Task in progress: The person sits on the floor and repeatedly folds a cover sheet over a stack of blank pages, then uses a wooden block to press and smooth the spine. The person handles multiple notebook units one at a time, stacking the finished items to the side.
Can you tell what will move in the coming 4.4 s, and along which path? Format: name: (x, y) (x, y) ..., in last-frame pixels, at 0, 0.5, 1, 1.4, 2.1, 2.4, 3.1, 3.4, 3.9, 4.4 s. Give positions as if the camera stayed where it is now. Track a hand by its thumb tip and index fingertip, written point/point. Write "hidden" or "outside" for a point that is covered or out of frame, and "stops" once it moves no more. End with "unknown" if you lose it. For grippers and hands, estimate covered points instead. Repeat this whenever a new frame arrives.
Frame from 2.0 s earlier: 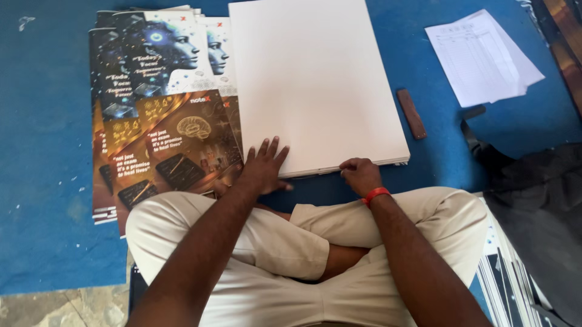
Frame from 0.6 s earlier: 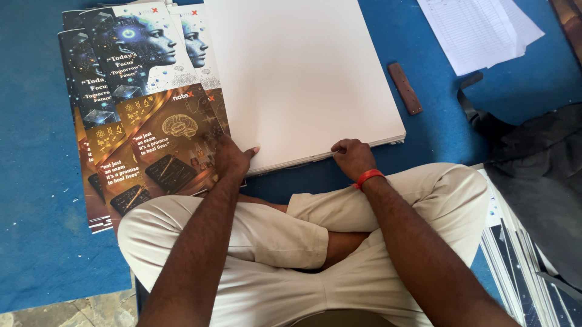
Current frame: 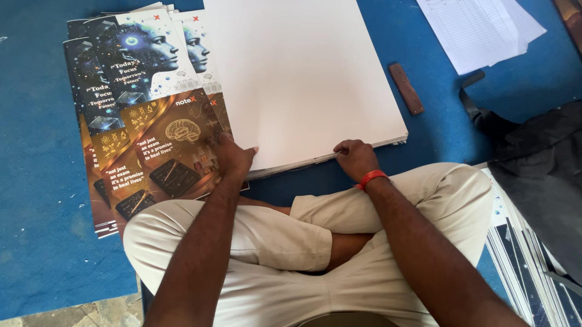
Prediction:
printed notebook cover sheet with white inside: (297, 62) (299, 62) (305, 65) (317, 64) (303, 59) (285, 54) (267, 51) (276, 57) (282, 62) (280, 66)
left hand: (256, 148)/(230, 138) (252, 146)/(226, 125) (259, 150)/(235, 128) (262, 145)/(249, 137) (261, 157)/(254, 138) (254, 106)/(242, 86) (281, 101)/(272, 75) (280, 109)/(275, 80) (274, 97)/(264, 81) (252, 93)/(242, 88)
right hand: (341, 156)/(337, 151) (383, 119)/(389, 102) (393, 119)/(409, 104) (412, 99)/(421, 79) (284, 131)/(277, 125) (276, 144)/(267, 136) (254, 158)/(252, 152) (268, 98)/(272, 71) (273, 74)/(276, 33) (270, 78)/(275, 38)

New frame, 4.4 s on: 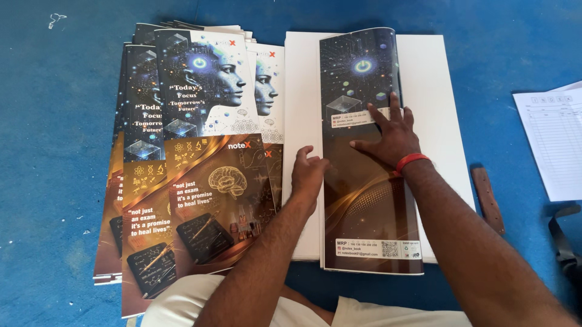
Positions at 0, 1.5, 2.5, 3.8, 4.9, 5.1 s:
brown wooden block: (487, 199) (487, 199) (487, 199) (398, 132) (397, 151) (398, 156)
left hand: (327, 162)/(310, 147) (349, 165)/(354, 137) (338, 163)/(339, 139) (349, 160)/(348, 138) stops
right hand: (351, 149)/(369, 105) (351, 144)/(363, 109) (438, 157)/(446, 141) (390, 141)/(382, 128) (391, 159)/(386, 147) (395, 163)/(386, 150)

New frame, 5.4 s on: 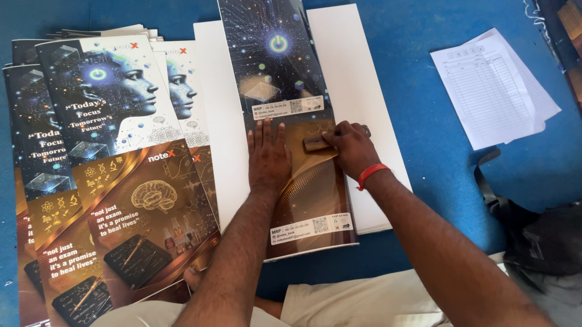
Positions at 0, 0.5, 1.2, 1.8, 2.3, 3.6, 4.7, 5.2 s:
printed notebook cover sheet with white inside: (292, 122) (291, 120) (291, 120) (291, 118) (290, 117) (282, 107) (281, 102) (280, 103)
brown wooden block: (336, 138) (338, 146) (341, 158) (343, 165) (346, 173) (341, 176) (342, 192) (346, 214)
left hand: (286, 147)/(280, 123) (286, 146)/(280, 123) (284, 145)/(280, 122) (285, 144)/(280, 121) (283, 142)/(279, 120) (292, 136)/(271, 104) (289, 131)/(268, 100) (288, 132)/(267, 101)
right hand: (337, 146)/(324, 135) (337, 155)/(327, 142) (341, 167)/(329, 155) (341, 175)/(330, 161) (343, 184)/(332, 169) (350, 179)/(330, 170) (354, 193)/(332, 186) (358, 214)/(335, 207)

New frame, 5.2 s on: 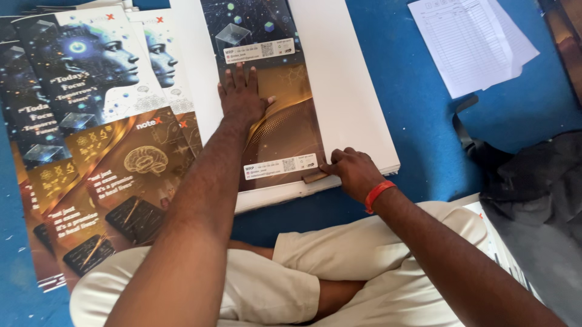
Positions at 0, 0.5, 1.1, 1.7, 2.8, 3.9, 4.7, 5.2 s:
printed notebook cover sheet with white inside: (264, 67) (267, 66) (261, 97) (251, 102) (248, 101) (246, 103) stops
brown wooden block: (331, 171) (337, 187) (347, 164) (332, 152) (311, 129) (304, 85) (300, 70) (297, 64)
left hand: (274, 97)/(251, 67) (283, 174)/(284, 144) (289, 188)/(277, 164) (275, 168)/(263, 142) stops
right hand: (344, 171)/(322, 167) (350, 190)/(325, 182) (343, 184)/(339, 165) (330, 185)/(325, 156) (307, 156)/(300, 131) (311, 111)/(293, 84) (310, 99)/(286, 69) (309, 97)/(286, 63)

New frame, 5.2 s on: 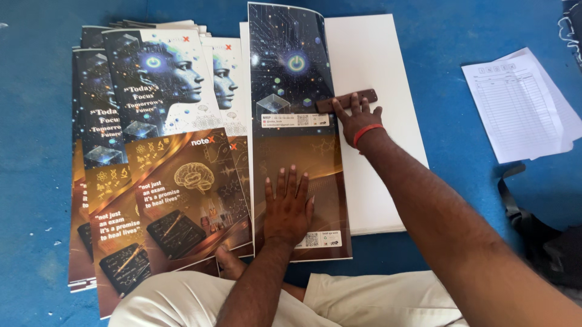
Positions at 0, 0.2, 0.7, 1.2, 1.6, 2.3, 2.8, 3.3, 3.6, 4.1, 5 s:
brown wooden block: (346, 101) (345, 98) (344, 95) (347, 96) (347, 95) (343, 79) (341, 70) (340, 60) (340, 52) (343, 44) (368, 50)
right hand: (353, 132)/(335, 99) (347, 120)/(333, 95) (347, 117)/(333, 93) (350, 119)/(335, 93) (350, 117)/(336, 92) (345, 101)/(331, 75) (342, 91)/(329, 66) (340, 81)/(328, 55) (339, 74)/(327, 46) (338, 66)/(329, 37) (359, 64)/(358, 44)

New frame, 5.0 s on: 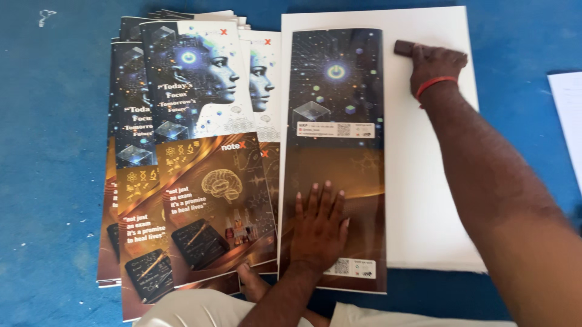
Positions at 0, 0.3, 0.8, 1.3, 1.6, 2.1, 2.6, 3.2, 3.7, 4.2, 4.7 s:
printed notebook cover sheet with white inside: (336, 148) (336, 148) (337, 153) (346, 161) (348, 167) (376, 206) (393, 167) (370, 142) (375, 141) (364, 126) (367, 128)
brown wooden block: (430, 53) (442, 84) (452, 163) (476, 233) (483, 244) (483, 250) (496, 263) (486, 248) stops
left hand: (346, 221)/(341, 191) (348, 222)/(342, 191) (349, 223)/(343, 194) (393, 309)/(413, 270) (395, 292)/(401, 277) (432, 271)/(430, 242) (296, 212)/(318, 186) (306, 231)/(310, 225) (323, 239)/(312, 225) (315, 227)/(311, 222) (320, 230)/(317, 230)
right hand: (419, 69)/(419, 45) (432, 94)/(430, 76) (440, 172)/(437, 150) (459, 237)/(456, 208) (467, 246)/(461, 228) (465, 247)/(460, 223) (465, 245)/(460, 230) (415, 232)/(411, 220) (418, 232)/(421, 212) (409, 237)/(407, 220) (421, 223)/(411, 224)

